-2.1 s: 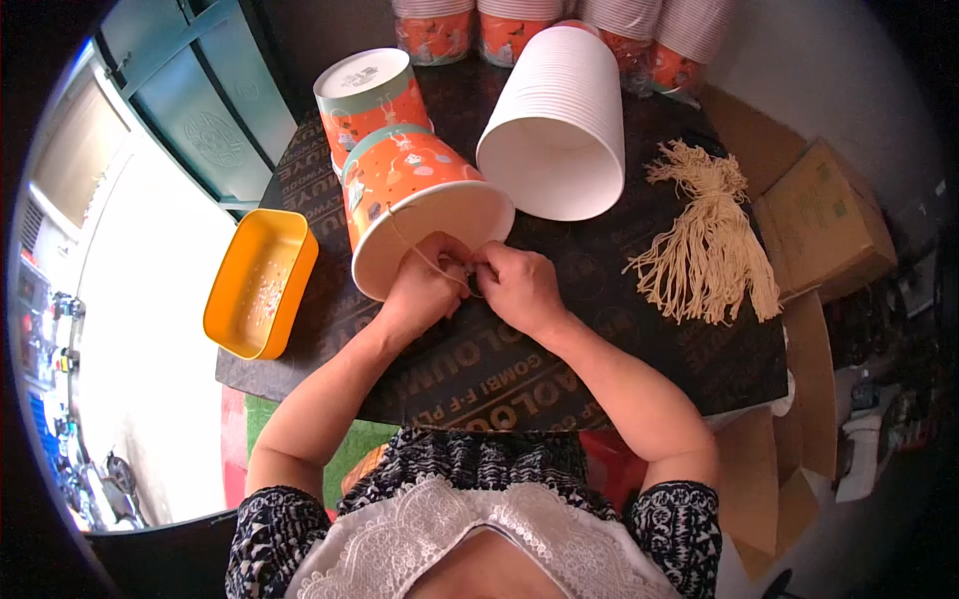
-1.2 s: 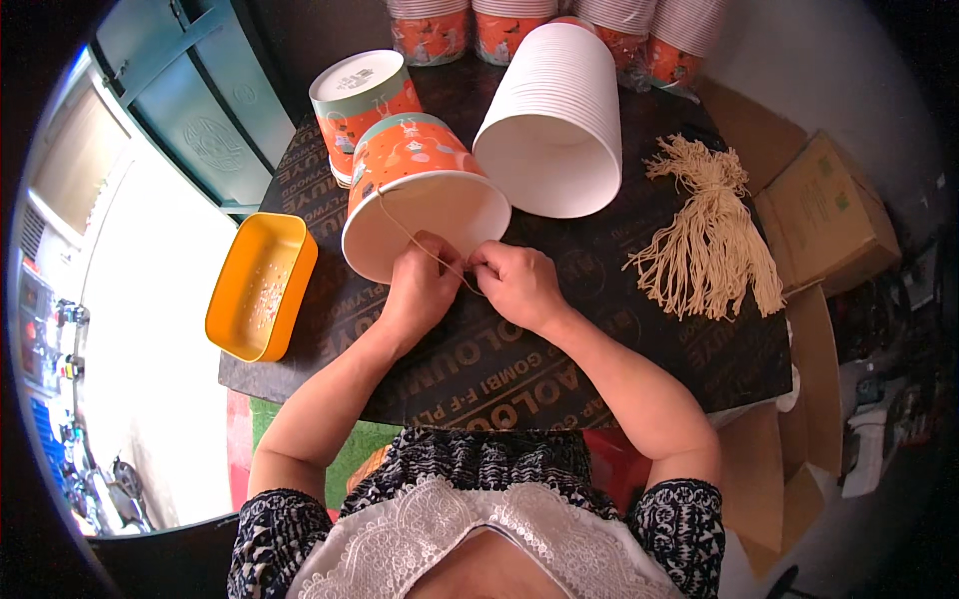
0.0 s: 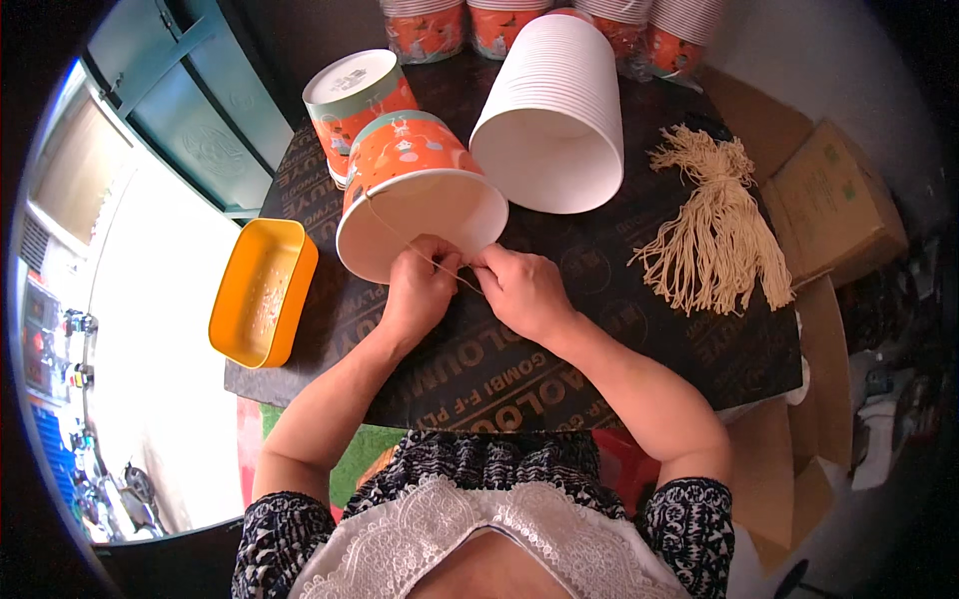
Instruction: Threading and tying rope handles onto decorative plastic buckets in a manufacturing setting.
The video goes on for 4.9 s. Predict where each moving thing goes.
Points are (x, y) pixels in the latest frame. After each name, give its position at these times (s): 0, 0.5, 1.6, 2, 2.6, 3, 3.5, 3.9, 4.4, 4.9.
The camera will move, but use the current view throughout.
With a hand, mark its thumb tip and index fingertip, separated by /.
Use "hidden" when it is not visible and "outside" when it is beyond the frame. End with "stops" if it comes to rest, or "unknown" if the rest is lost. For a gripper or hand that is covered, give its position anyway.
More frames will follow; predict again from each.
orange Halloween bucket: (417, 195) (415, 195) (422, 189) (426, 197) (336, 152) (296, 158) (337, 157) (327, 148) (330, 161) (307, 169)
beige rope handle: (439, 267) (440, 264) (466, 296) (466, 314) (385, 332) (382, 333) (417, 324) (413, 302) (421, 323) (403, 311)
left hand: (454, 259)/(453, 261) (451, 254)/(452, 260) (439, 258)/(439, 256) (442, 277)/(441, 266) (189, 236)/(264, 144) (193, 238)/(230, 157) (221, 228)/(264, 160) (216, 195)/(275, 163) (215, 233)/(262, 169) (204, 214)/(260, 182)
right hand: (479, 268)/(482, 263) (492, 286)/(489, 279) (489, 278)/(510, 287) (491, 227)/(501, 247) (470, 181)/(460, 149) (462, 159)/(472, 113) (458, 142)/(470, 176) (455, 183)/(471, 190) (448, 167)/(465, 186) (446, 196)/(459, 194)

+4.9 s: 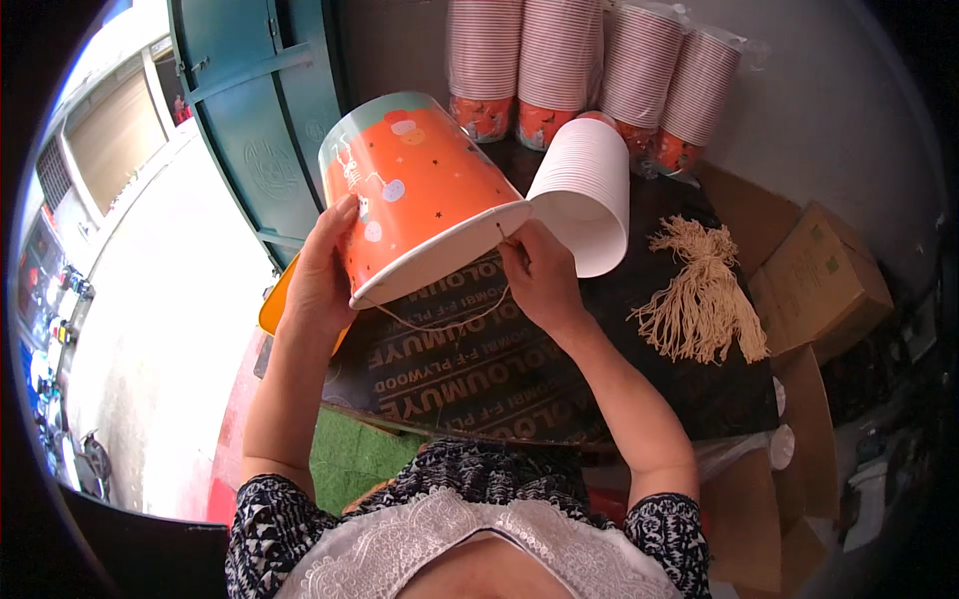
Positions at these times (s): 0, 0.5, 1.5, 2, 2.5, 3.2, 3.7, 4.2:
orange Halloween bucket: (421, 196) (404, 193) (446, 179) (374, 157) (315, 120) (397, 116) (428, 130) (431, 147)
beige rope handle: (454, 325) (462, 324) (427, 280) (418, 279) hidden hidden hidden hidden
left hand: (342, 198)/(373, 196) (329, 191)/(362, 188) (410, 187)/(418, 175) (351, 170)/(313, 157) (323, 121)/(268, 121) (398, 120)/(340, 109) (439, 140)/(368, 110) (445, 161)/(377, 125)
right hand: (502, 244)/(511, 244) (503, 263)/(509, 238) (429, 283)/(445, 282) (440, 346)/(451, 347) (519, 331)/(526, 334) (524, 336)/(533, 335) stops

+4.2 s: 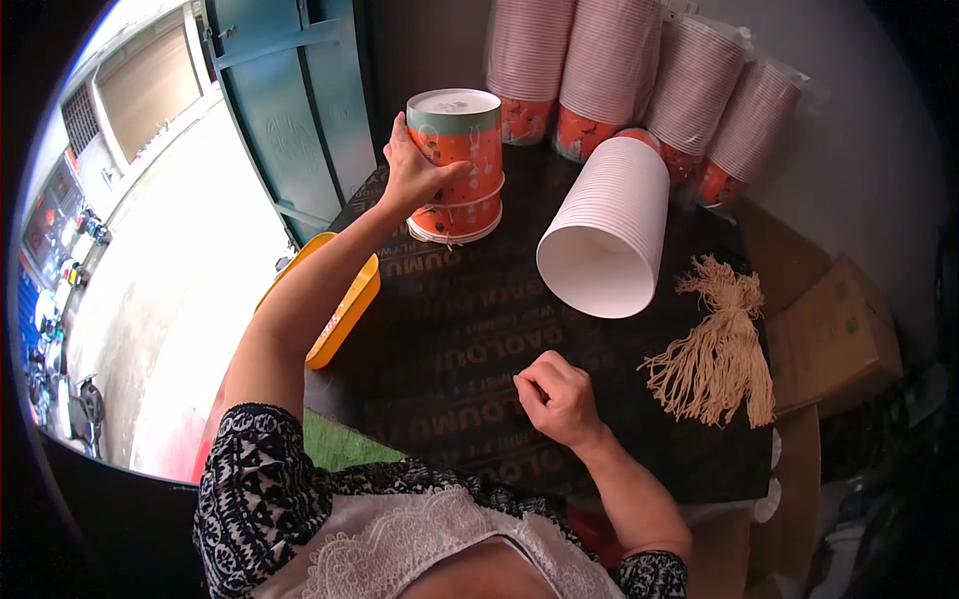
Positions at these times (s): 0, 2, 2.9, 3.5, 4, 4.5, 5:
orange Halloween bucket: (456, 148) (453, 170) (449, 169) (451, 172) stops
left hand: (469, 166)/(400, 117) (470, 158)/(419, 99) (459, 154)/(421, 95) (458, 161)/(421, 100) (460, 167)/(415, 110) (469, 164)/(430, 107) (545, 260)/(528, 254)
right hand: (523, 378)/(530, 383) (526, 377)/(533, 382) (522, 380)/(531, 384) (526, 379)/(532, 384) (521, 383)/(528, 386) (534, 362)/(541, 363) (637, 296)/(656, 298)

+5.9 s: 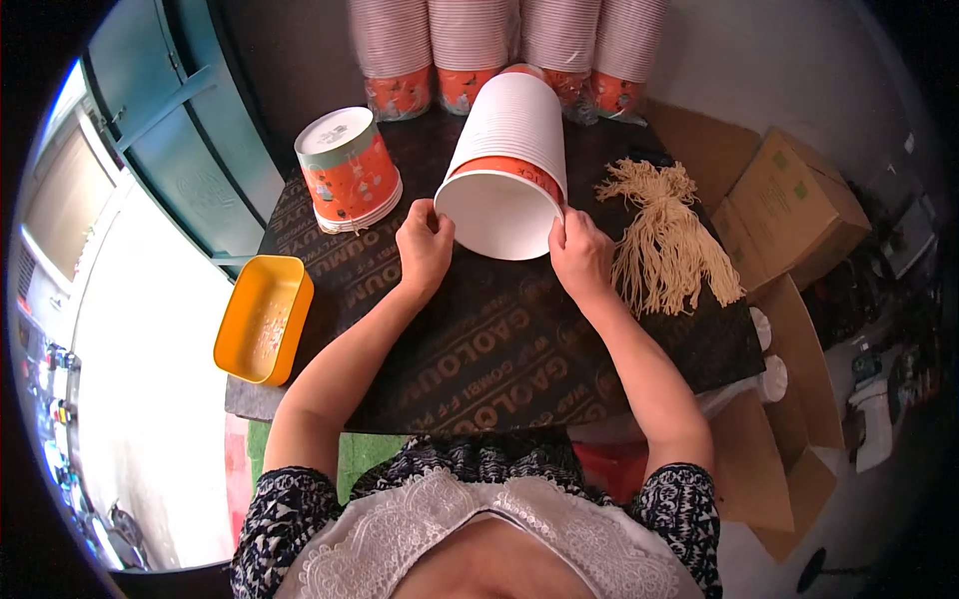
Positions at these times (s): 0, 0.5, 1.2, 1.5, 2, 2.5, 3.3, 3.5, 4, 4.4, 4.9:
orange Halloween bucket: (501, 208) (496, 235) (430, 289) (426, 328) (431, 338) (443, 337) (402, 285) (410, 286) (421, 284) (433, 283) (462, 285)
left hand: (443, 212)/(438, 210) (425, 321)/(407, 216) (446, 389)/(391, 280) (408, 370)/(392, 280) (394, 349)/(406, 285) (410, 341)/(402, 280) (430, 337)/(417, 318) (444, 345)/(436, 335) stops
right hand: (558, 220)/(564, 211) (570, 256)/(558, 273) (550, 349)/(532, 306) (531, 360)/(520, 310) (515, 359)/(515, 310) (528, 327)/(527, 298) (464, 330)/(469, 320) (459, 334)/(463, 324) (467, 338)/(468, 322) (463, 347)/(465, 334) (453, 350)/(459, 336)

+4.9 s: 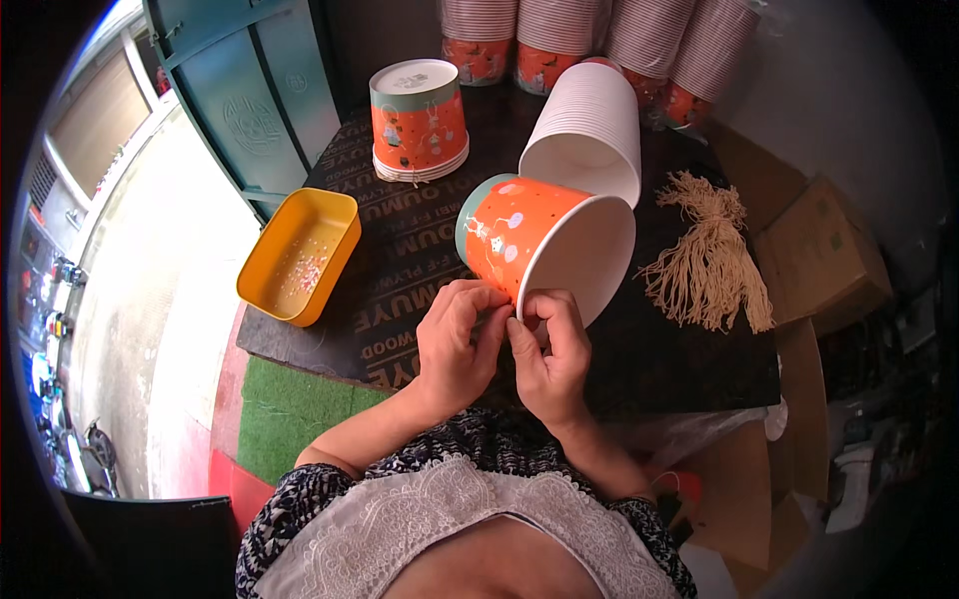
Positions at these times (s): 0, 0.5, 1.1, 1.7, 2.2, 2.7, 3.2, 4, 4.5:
orange Halloween bucket: (547, 252) (533, 239) (530, 244) (494, 255) (509, 291) (512, 292) (503, 292) (564, 273) (538, 247)
left hand: (503, 311)/(497, 300) (459, 287)/(456, 277) (275, 239)/(273, 249) (465, 297)/(428, 162) (516, 363)/(518, 225) (516, 380)/(539, 285) (518, 345)/(521, 332) (513, 337)/(514, 326) (450, 288)/(451, 282)
right hand: (512, 319)/(522, 305) (526, 316)/(535, 309) (557, 313)/(567, 312) (560, 332)/(557, 318) (584, 319)/(565, 313) (598, 313)/(561, 303) (559, 336)/(550, 324) (522, 343)/(535, 341) (544, 323)/(550, 317)

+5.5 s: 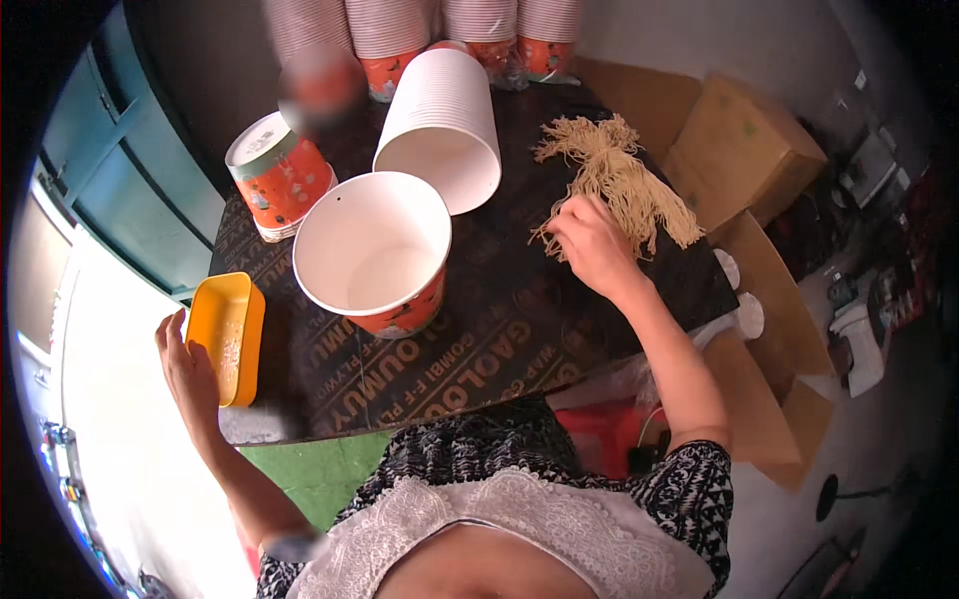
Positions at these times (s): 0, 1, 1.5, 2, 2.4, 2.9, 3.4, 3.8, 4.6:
beige rope handle: hidden (506, 293) (509, 294) (509, 323) (505, 319) (511, 301) (512, 295) (515, 291) (523, 270)
left hand: (184, 349)/(179, 313) (258, 346)/(259, 328) (427, 367)/(418, 384) (420, 367)/(410, 380) (382, 367)/(382, 369) (369, 366)/(368, 374) (360, 356)/(359, 363) (385, 276)/(404, 254) (393, 286)/(382, 290)
right hand: (559, 234)/(554, 228) (445, 378)/(444, 373) (448, 369)/(445, 310) (436, 379)/(446, 376) (439, 365)/(457, 371) (437, 320)/(453, 328) (431, 309)/(445, 317) (426, 298)/(436, 305) (426, 306)/(428, 284)

